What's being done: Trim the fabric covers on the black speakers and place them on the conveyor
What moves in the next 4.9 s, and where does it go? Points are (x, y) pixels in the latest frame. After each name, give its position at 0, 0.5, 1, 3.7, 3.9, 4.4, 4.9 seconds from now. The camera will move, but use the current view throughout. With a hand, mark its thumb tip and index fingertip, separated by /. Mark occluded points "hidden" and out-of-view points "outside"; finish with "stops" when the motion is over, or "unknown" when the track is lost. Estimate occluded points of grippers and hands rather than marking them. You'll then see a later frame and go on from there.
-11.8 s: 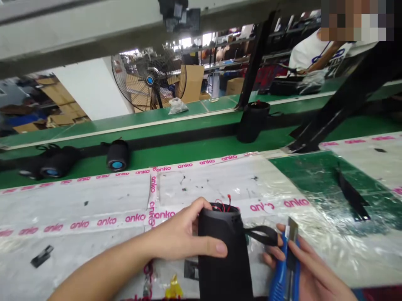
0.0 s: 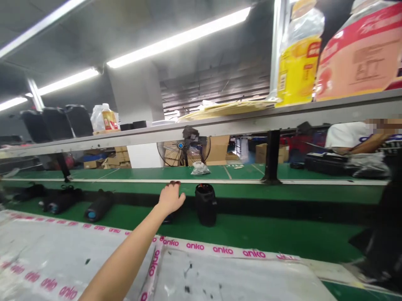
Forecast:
black fabric-covered speaker: (170, 211) (148, 221) stops
black fabric-covered speaker: (206, 204) (214, 228) outside outside outside outside outside
left hand: (189, 196)/(185, 188) (218, 221)/(209, 210) outside unknown

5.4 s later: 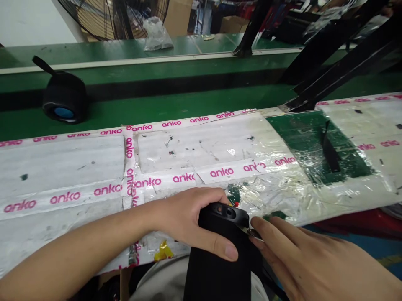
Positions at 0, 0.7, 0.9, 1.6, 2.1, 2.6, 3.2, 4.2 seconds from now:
black fabric-covered speaker: (219, 255) (221, 255) (223, 256) (222, 254) (223, 253) (223, 267) (238, 271) (224, 266)
blue utility knife: (256, 235) (254, 234) (258, 229) (256, 234) (253, 230) (265, 244) (292, 274) hidden
left hand: (234, 273)/(223, 220) (236, 275)/(227, 222) (239, 270)/(224, 222) (239, 271)/(224, 220) (237, 274)/(223, 221) (234, 277)/(221, 221) (228, 287)/(236, 221) (225, 299)/(228, 227)
right hand: (271, 239)/(248, 236) (245, 237)/(249, 232) (263, 228)/(263, 243) (276, 239)/(251, 238) (262, 239)/(251, 231) (252, 231)/(258, 231) (264, 242)/(257, 235) unknown

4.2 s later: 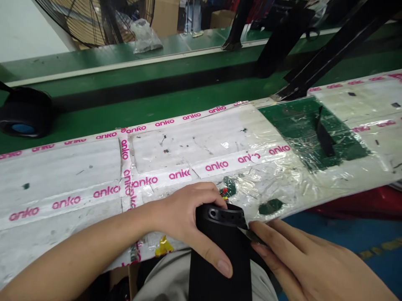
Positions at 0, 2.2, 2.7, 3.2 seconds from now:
left hand: (222, 285)/(223, 218) outside/(215, 226) (226, 300)/(215, 229) outside/(213, 229)

